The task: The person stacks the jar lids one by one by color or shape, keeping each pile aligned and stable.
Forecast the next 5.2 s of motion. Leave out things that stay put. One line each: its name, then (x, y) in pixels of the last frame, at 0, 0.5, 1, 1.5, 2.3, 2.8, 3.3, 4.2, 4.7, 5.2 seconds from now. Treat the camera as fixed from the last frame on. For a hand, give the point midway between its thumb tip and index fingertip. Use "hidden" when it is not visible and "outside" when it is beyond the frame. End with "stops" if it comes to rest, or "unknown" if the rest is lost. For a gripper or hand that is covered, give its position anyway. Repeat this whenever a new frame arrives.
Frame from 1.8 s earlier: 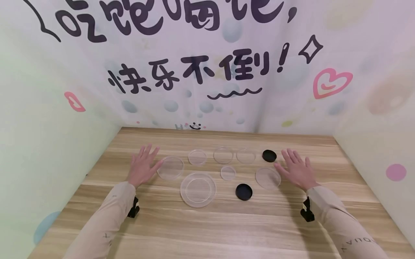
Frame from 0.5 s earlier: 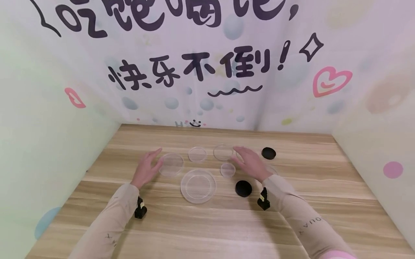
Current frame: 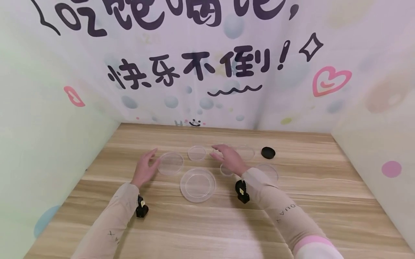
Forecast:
large clear plastic lid: (171, 163) (171, 163) (171, 163) (171, 163) (171, 164) (171, 164) (171, 164) (170, 163) (173, 161) (181, 159)
left hand: (159, 154) (157, 156) (155, 158) (156, 159) (157, 162) (157, 162) (158, 163) (157, 161) (160, 158) (168, 156)
right hand: (211, 150) (192, 155) (186, 155) (182, 156) (182, 161) (184, 163) (182, 162) (181, 156) (185, 153) (193, 151)

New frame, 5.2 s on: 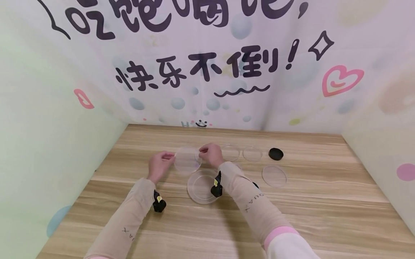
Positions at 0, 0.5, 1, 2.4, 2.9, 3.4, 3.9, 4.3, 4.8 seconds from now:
large clear plastic lid: (187, 160) (194, 161) (198, 163) (205, 182) (205, 184) stops
left hand: (175, 157) (180, 158) (184, 161) (194, 173) stops
right hand: (199, 153) (206, 153) (210, 156) (214, 171) (212, 173) stops

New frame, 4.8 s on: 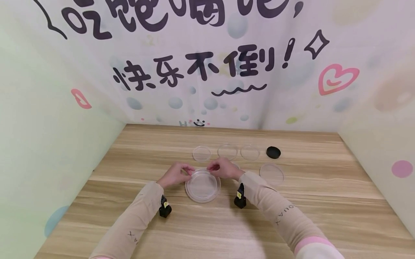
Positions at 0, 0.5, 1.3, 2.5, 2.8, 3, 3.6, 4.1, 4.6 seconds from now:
left hand: (193, 174) (194, 169) (206, 164) (252, 159) (259, 160) (261, 163) (265, 167) (261, 169) (261, 169)
right hand: (208, 171) (212, 168) (230, 163) (263, 157) (269, 157) (272, 158) (277, 165) stops

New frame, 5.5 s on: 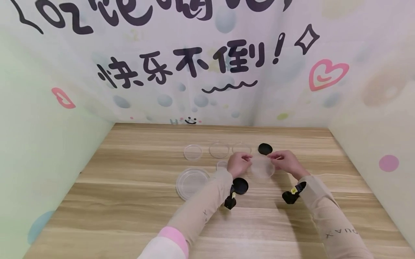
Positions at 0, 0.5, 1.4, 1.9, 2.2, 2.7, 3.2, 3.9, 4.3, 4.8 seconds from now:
medium clear plastic lid: (262, 167) (252, 162) (227, 161) (215, 162) (207, 163) (197, 171) (194, 180) (193, 183) stops
left hand: (251, 159) (240, 155) (217, 153) (205, 156) (198, 156) (188, 164) (185, 170) (184, 174) stops
right hand: (269, 159) (258, 154) (235, 152) (223, 154) (215, 155) (205, 163) (201, 170) (201, 172) stops

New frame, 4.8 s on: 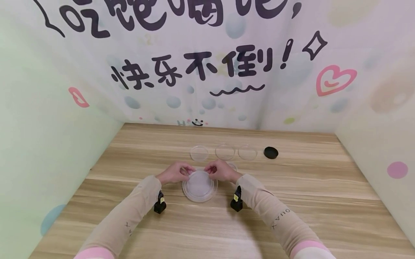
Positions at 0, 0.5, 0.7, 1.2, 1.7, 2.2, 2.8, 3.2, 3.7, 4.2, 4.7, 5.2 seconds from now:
left hand: (190, 175) (191, 175) (192, 175) (193, 172) (195, 165) (202, 158) (214, 147) (222, 147) (220, 147) (219, 149) (217, 151) (215, 152)
right hand: (207, 174) (207, 174) (206, 174) (206, 172) (211, 169) (223, 163) (230, 148) (231, 143) (233, 145) stops

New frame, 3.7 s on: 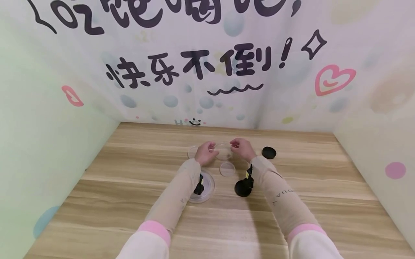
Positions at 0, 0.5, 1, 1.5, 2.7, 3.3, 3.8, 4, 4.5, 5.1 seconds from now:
left hand: (218, 147) (217, 149) (215, 151) (213, 152) (213, 153) (211, 152) (211, 153) (212, 152) (209, 148) (206, 150)

